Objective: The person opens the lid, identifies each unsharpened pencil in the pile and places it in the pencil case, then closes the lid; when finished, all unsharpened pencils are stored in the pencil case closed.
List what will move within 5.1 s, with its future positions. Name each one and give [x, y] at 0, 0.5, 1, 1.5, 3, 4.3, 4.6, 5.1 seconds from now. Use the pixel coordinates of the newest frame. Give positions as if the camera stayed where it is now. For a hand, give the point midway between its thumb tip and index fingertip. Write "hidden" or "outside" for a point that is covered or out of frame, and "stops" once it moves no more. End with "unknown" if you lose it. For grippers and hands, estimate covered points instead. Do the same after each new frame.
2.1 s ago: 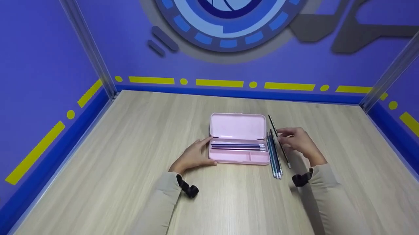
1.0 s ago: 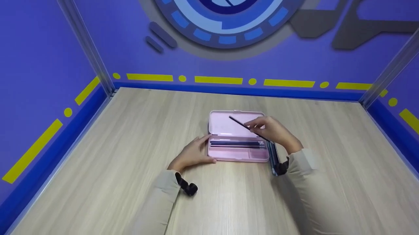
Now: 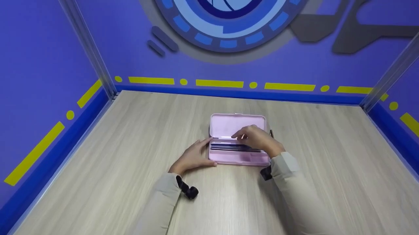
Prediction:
dark unsharpened pencil: hidden hidden hidden [276, 152] [281, 150] [257, 131] [249, 133] [241, 140]
right hand: [239, 142] [246, 142] [263, 138] [275, 143] [280, 149] [260, 134] [253, 138] [244, 143]

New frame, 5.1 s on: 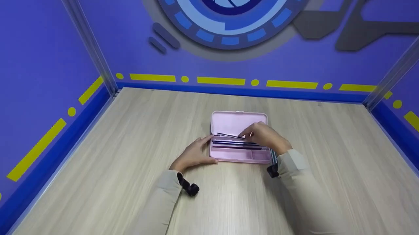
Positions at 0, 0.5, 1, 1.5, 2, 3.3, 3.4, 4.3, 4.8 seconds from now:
pink pencil case with hinged lid: [240, 138] [240, 138] [240, 138] [240, 138] [240, 138] [241, 139] [241, 140] [240, 147] [240, 148]
right hand: [245, 141] [242, 143] [245, 139] [254, 129] [263, 117] [271, 120] [270, 122] [261, 145] [257, 154]

